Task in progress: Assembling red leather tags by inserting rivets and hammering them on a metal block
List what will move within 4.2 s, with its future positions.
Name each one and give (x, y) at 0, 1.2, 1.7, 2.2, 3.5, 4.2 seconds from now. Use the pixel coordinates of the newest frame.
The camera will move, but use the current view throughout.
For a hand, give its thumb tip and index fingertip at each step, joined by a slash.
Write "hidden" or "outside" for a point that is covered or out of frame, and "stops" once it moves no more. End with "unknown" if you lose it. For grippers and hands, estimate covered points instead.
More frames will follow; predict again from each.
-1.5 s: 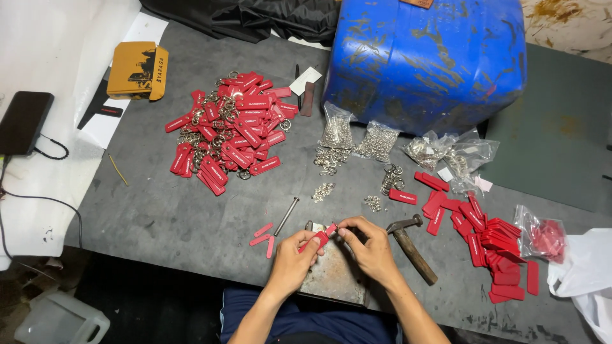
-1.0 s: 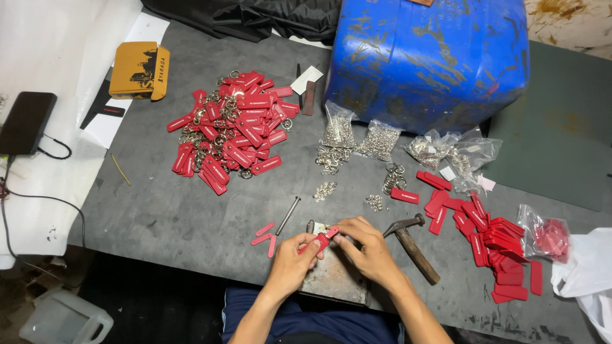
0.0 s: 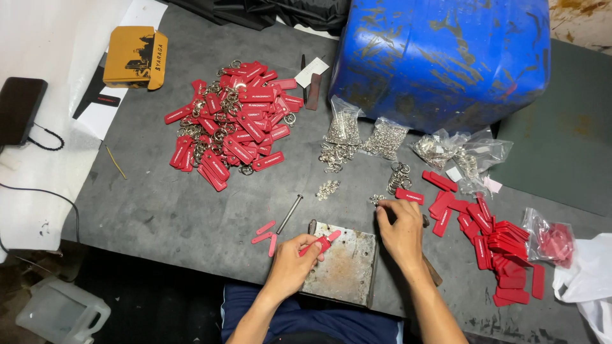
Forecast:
red leather keychain tag: (316, 247) (324, 258) (333, 270) (334, 265) stops
metal key ring: hidden (345, 256) (360, 265) stops
left hand: (319, 244)/(323, 250) (328, 256)/(330, 267) (339, 268)/(340, 281) (336, 264)/(333, 255) stops
right hand: (380, 208)/(379, 205) (342, 256)/(336, 242) (345, 270)/(350, 268) (351, 266)/(351, 264) (341, 186)/(342, 189) (345, 191)/(344, 193)

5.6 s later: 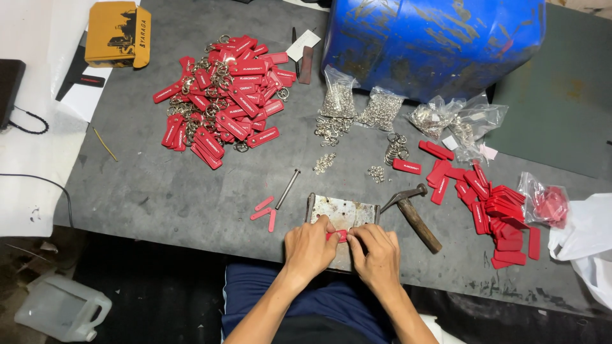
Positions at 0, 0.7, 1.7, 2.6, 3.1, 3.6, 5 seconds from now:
steel rivet punch: (288, 189) (288, 189) (288, 189) (288, 189) (288, 189) (289, 183) (346, 228)
left hand: (335, 233)/(329, 231) (334, 235)/(328, 233) (332, 235)/(330, 236) (333, 239)/(334, 231) (337, 234)/(338, 228) (286, 188)/(285, 187) (342, 226)/(350, 226)
right hand: (349, 235)/(351, 235) (345, 236)/(344, 237) (343, 236)/(350, 235) (354, 244)/(352, 238) (345, 238)/(346, 228) (343, 236)/(345, 227) (407, 225)/(427, 214)

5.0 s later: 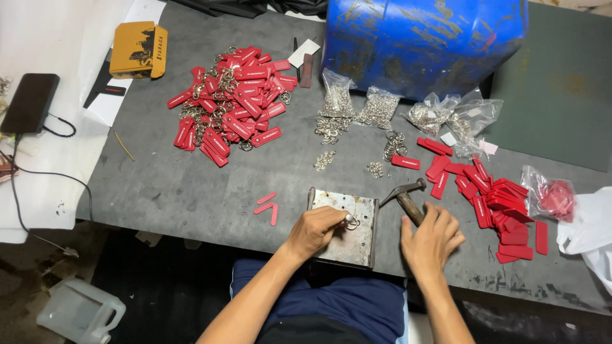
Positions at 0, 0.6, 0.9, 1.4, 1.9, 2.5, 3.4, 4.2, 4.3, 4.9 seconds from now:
red leather keychain tag: hidden hidden hidden (328, 221) (341, 228) (342, 237) (336, 241) (298, 202) (283, 188) (183, 145)
metal key ring: (351, 223) (351, 223) (351, 223) (351, 223) (354, 227) (357, 236) (340, 216) (267, 200) (251, 184) hidden
wooden-handled hammer: (416, 215) (542, 340) (391, 250) (417, 215) stops
steel rivet punch: (344, 219) (345, 215) (344, 210) (303, 183) (297, 189) stops
left hand: (341, 219)/(348, 218) (328, 218)/(345, 214) (335, 215)/(344, 211) (303, 186)/(297, 171) (347, 230)/(345, 233) (351, 238)/(357, 234) (340, 227)/(340, 215) (259, 197)/(264, 193) (243, 182)/(248, 177) (223, 182)/(226, 174)
right hand: (407, 219)/(425, 207) (460, 293)/(460, 323) (383, 265)/(398, 281) (412, 222)/(421, 209) (357, 227)/(355, 224) (363, 232)/(352, 228) (369, 222)/(358, 209) (302, 206)/(294, 208) (286, 191)/(296, 205) (289, 182)/(285, 179)

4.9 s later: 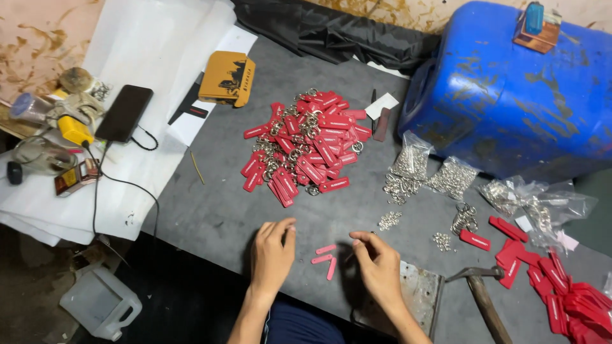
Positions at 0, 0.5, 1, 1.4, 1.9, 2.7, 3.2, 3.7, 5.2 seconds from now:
small red leather strap: (331, 269) (333, 265) (381, 307) (391, 323) (401, 322) (396, 321) (404, 316) (398, 318) (404, 301)
left hand: (291, 229)/(295, 221) (333, 267)/(337, 260) (378, 307)/(379, 300) (389, 317)/(388, 320) (396, 324)/(400, 325) (396, 324)/(396, 324) (393, 319)/(394, 321) (397, 324)/(400, 326) (382, 311)/(386, 313)
right hand: (357, 242)/(351, 237) (376, 295)/(369, 292) (387, 307)/(380, 305) (394, 326)/(390, 327) (409, 327)/(406, 325) (403, 323)/(400, 325) (407, 319)/(406, 319) (407, 327)/(404, 326) (435, 322)/(433, 313)

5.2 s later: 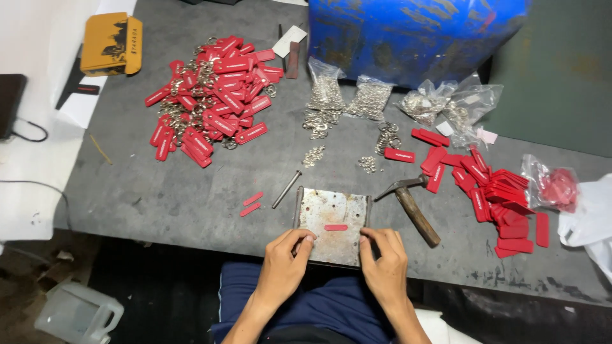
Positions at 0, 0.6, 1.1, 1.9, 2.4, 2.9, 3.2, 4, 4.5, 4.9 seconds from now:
heap of red leather tags: (505, 195) (505, 195) (505, 195) (480, 205) (465, 203) stops
small bunch of red leather tags: (514, 241) (514, 241) (514, 241) (514, 241) (508, 242) (483, 254) (477, 258) (505, 257) (448, 208) (432, 203)
left hand: (308, 240)/(314, 241) (386, 244)/(386, 250) (408, 245)/(408, 253) (421, 244)/(419, 251) (423, 245)/(423, 252) (427, 252)/(424, 259) (420, 248)/(419, 255) (396, 250)/(397, 256) (390, 249)/(391, 254) (384, 239)/(387, 241)
right hand: (364, 238)/(362, 230) (454, 241)/(460, 233) (476, 217)/(475, 217) (452, 201)/(476, 185) (505, 242)/(523, 225) (486, 249)/(515, 234) (471, 264)/(496, 246) (501, 265)/(525, 256) (451, 211)/(457, 195) (454, 217)/(455, 203)

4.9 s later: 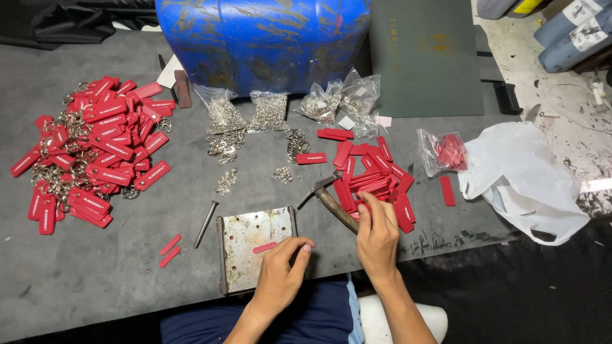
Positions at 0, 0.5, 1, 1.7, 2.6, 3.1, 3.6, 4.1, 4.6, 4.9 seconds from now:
small red leather strap: (265, 247) (265, 247) (265, 247) (258, 250) (252, 264) (256, 263) (257, 260) (246, 251) (245, 239) (246, 237)
red leather tag: (364, 199) (306, 242) (250, 253) (227, 267) (234, 278) (234, 279) (235, 279) (227, 268) (226, 257) (227, 254)
left hand: (307, 247)/(313, 247) (305, 251)/(304, 231) (245, 249)/(258, 258) (221, 268)/(232, 261) (230, 277)/(246, 270) (239, 274)/(247, 270) (239, 276)/(246, 270) (231, 265)/(239, 258) (230, 253)/(237, 247) (233, 249)/(239, 244)
right hand: (363, 207)/(362, 194) (310, 242)/(308, 229) (339, 210)/(338, 200) (264, 251)/(265, 251) (248, 264)/(245, 264) (252, 265)/(248, 259) (254, 266)/(251, 249) (278, 234)/(275, 227) (279, 177)/(282, 176) (278, 174)/(284, 174)

